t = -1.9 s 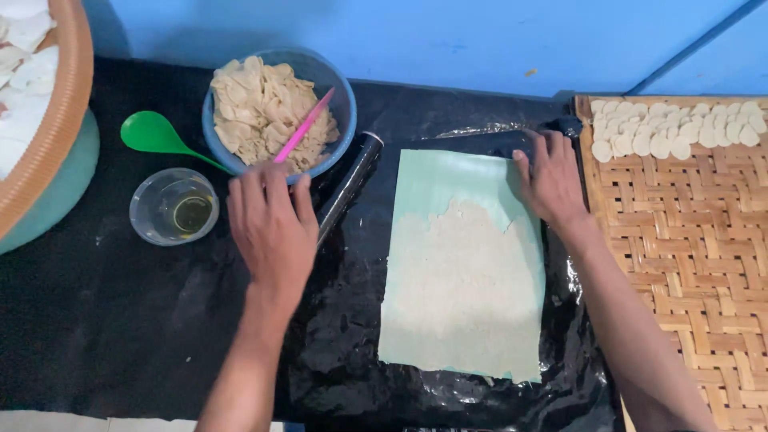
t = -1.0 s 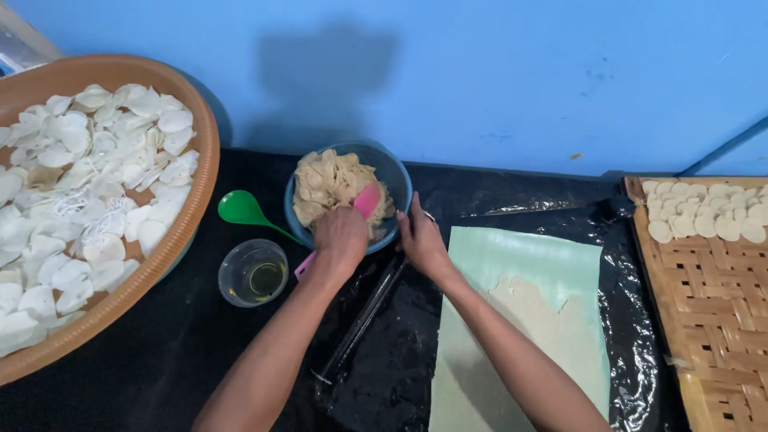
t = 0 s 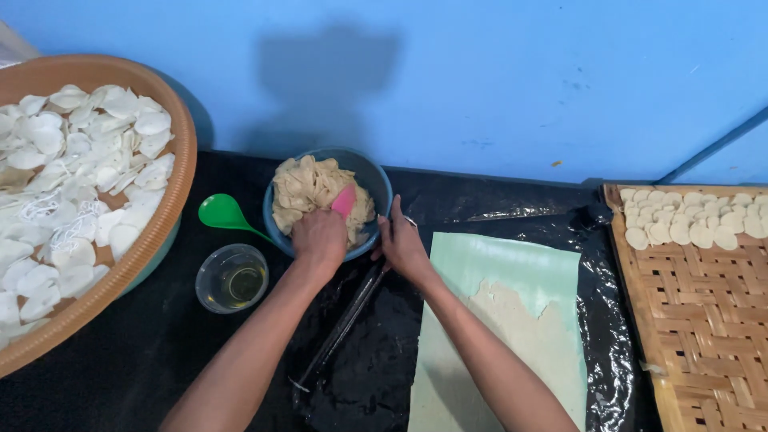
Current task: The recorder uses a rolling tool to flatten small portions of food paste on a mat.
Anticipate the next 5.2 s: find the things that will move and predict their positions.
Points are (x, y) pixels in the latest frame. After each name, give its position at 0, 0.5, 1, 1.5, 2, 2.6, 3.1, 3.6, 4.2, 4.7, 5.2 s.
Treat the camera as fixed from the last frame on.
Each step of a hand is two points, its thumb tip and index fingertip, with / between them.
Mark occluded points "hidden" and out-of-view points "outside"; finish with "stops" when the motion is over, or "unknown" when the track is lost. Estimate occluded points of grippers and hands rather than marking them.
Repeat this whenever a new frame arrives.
pink spatula: (331, 223) (340, 229) (339, 220) (338, 224) (334, 233) (339, 230) (335, 218) (344, 236) (333, 231) (330, 229) (326, 224)
black rolling pin: (343, 323) (343, 323) (343, 323) (343, 323) (343, 323) (343, 323) (343, 323) (343, 323) (343, 323) (343, 323) (359, 296)
small piece of dough: hidden hidden hidden hidden hidden hidden hidden (379, 199) (382, 185) (445, 227) (474, 298)
left hand: (331, 225)/(331, 229) (357, 214)/(347, 222) (353, 208)/(344, 224) (351, 220)/(343, 224) (349, 219)/(340, 243) (351, 222)/(343, 238) (345, 212)/(339, 217) (358, 218)/(350, 227) (347, 215)/(341, 241) (345, 229)/(327, 215) (360, 318)/(332, 300)
right hand: (380, 220)/(398, 194) (378, 222)/(392, 194) (380, 219)/(397, 192) (379, 218)/(395, 191) (379, 218)/(394, 192) (380, 209)/(381, 192) (378, 194)/(381, 189) (382, 195)/(385, 185) (389, 192)/(391, 176) (455, 234)/(457, 218) (484, 306)/(473, 284)

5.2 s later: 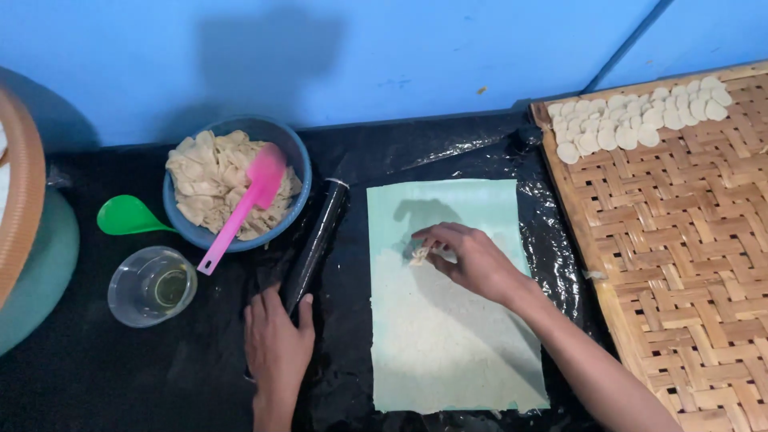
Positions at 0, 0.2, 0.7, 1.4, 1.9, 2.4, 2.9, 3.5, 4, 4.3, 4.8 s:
black rolling pin: (300, 277) (303, 276) (300, 281) (364, 287) (398, 265) (399, 262) (394, 230) (397, 262) (403, 286) (398, 270) (399, 274)
small piece of dough: (420, 254) (411, 258) (408, 264) (410, 283) (410, 283) (410, 283) (410, 283) (410, 283) hidden hidden hidden
left hand: (307, 298)/(275, 286) (311, 299)/(280, 288) (311, 307)/(281, 289) (347, 316)/(335, 280) (386, 285)/(386, 251) (398, 269)/(370, 235) (380, 194)/(352, 160) (398, 288)/(385, 248) (406, 303)/(377, 266) (395, 264)/(363, 230) (397, 296)/(382, 258)
right hand: (431, 261)/(416, 240) (423, 261)/(411, 251) (413, 273)/(402, 259) (423, 198)/(410, 177) (423, 255)/(418, 216) (420, 239)/(417, 201) (415, 166)/(422, 134) (436, 233)/(433, 215) (424, 256)/(417, 217) (418, 230)/(412, 193) (424, 250)/(424, 208)

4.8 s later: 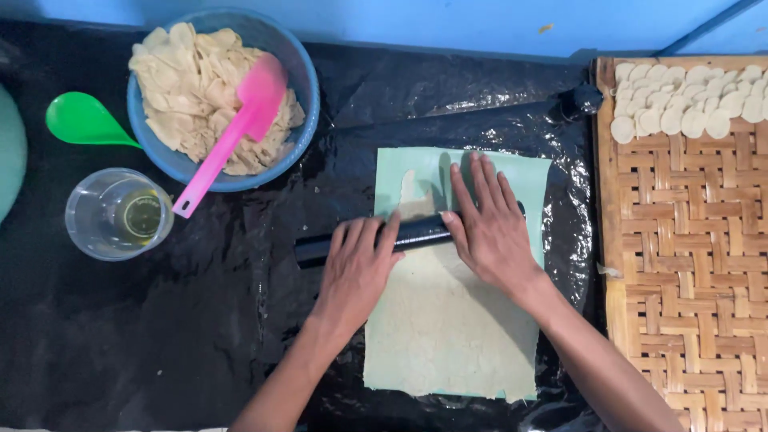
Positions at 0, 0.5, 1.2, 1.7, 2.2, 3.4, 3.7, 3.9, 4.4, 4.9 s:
black rolling pin: (410, 235) (413, 251) (409, 241) (411, 204) (415, 230) (408, 195) (411, 185) (412, 185) (407, 191) (407, 218)
left hand: (403, 259)/(394, 215) (416, 267)/(389, 218) (413, 239)/(383, 192) (414, 149)/(377, 94) (411, 251)/(406, 211) (412, 159)/(385, 111) (413, 141)/(391, 102) (405, 194)/(392, 163) (401, 216)/(393, 175) (404, 229)/(377, 182)
right hand: (446, 216)/(456, 167) (446, 238)/(458, 191) (437, 222)/(452, 174) (440, 141)/(445, 111) (422, 180)/(436, 178) (441, 152)/(448, 108) (449, 121)/(461, 87) (450, 119)/(461, 98) (454, 162)/(457, 146) (438, 222)/(449, 176)

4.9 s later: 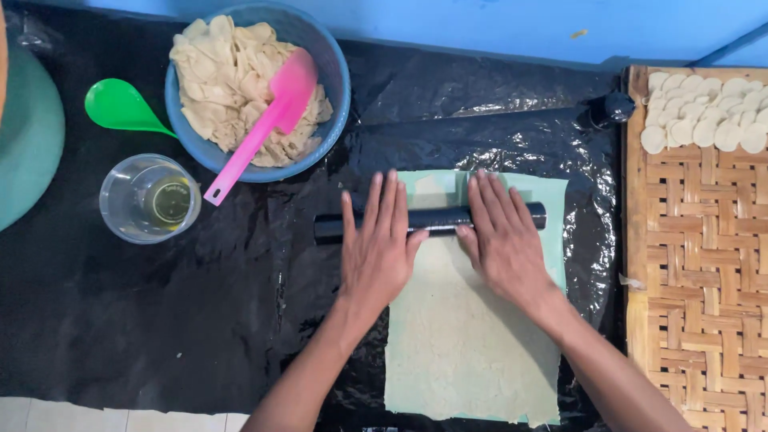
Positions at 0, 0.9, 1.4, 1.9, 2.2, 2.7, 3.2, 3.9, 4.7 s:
black rolling pin: (430, 222) (438, 164) (431, 206) (436, 244) (438, 271) (438, 241) (437, 257) (427, 264) (428, 158)
left hand: (426, 233)/(401, 184) (426, 185)/(418, 147) (429, 217)/(402, 165) (420, 295)/(405, 248) (426, 306)/(416, 265) (444, 240)/(411, 190) (444, 261)/(412, 210) (431, 312)/(418, 265) (428, 170)/(413, 134)
right hand: (461, 228)/(475, 181) (484, 90)/(492, 79) (461, 179)/(484, 135) (468, 265)/(489, 216) (478, 317)/(487, 271) (464, 245)/(478, 197) (464, 265)/(483, 216) (458, 278)/(486, 228) (467, 120)/(482, 81)

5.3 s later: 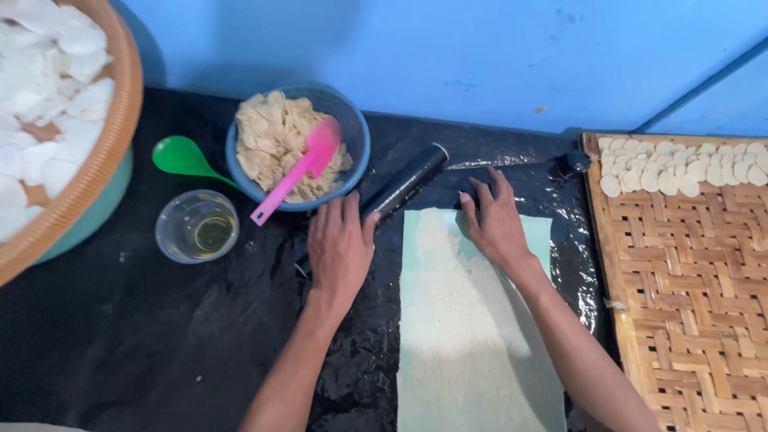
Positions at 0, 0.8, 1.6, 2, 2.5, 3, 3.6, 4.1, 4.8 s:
pink spatula: (299, 170) (301, 180) (300, 188) (290, 202) (285, 210) (317, 206) (288, 181) stops
small piece of dough: hidden hidden hidden (346, 178) (334, 172) (381, 165) (486, 249) (417, 265) (417, 261)
left hand: (372, 213)/(352, 193) (309, 171)/(306, 172) (323, 178)/(305, 200) (311, 191)/(286, 205) (296, 191)/(271, 220) (339, 189)/(329, 205) (359, 222)/(349, 205) (360, 254)/(341, 222) (362, 236)/(362, 194)
right hand: (464, 197)/(474, 179) (348, 196)/(378, 155) (348, 192)/(375, 157) (354, 198)/(376, 156) (374, 201)/(373, 157) (387, 172)/(394, 156) (500, 248)/(494, 231) (429, 258)/(406, 238) (441, 273)/(437, 247)

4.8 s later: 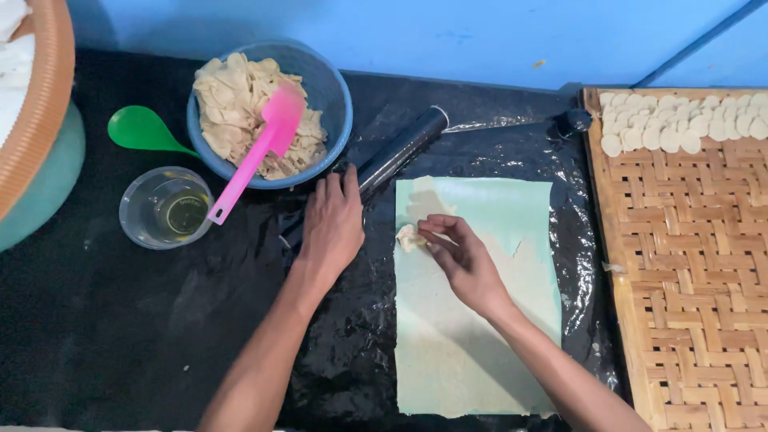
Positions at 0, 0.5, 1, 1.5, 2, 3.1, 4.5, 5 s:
black rolling pin: (366, 179) (397, 238) (400, 228) (398, 204) (410, 227) (421, 265) (448, 279) (424, 232)
left hand: (351, 212)/(348, 166) (372, 255)/(391, 219) (403, 232)/(378, 189) (401, 186)/(379, 162) (405, 246)/(388, 216) (394, 285)/(395, 254) (413, 314)/(421, 271) (400, 256)/(398, 218)
right hand: (436, 249)/(432, 221) (462, 221)/(472, 188) (449, 195)/(457, 160) (446, 139)/(455, 123) (447, 176)/(454, 165) (456, 276)/(463, 234) (445, 198)/(430, 183) (453, 210)/(450, 176)

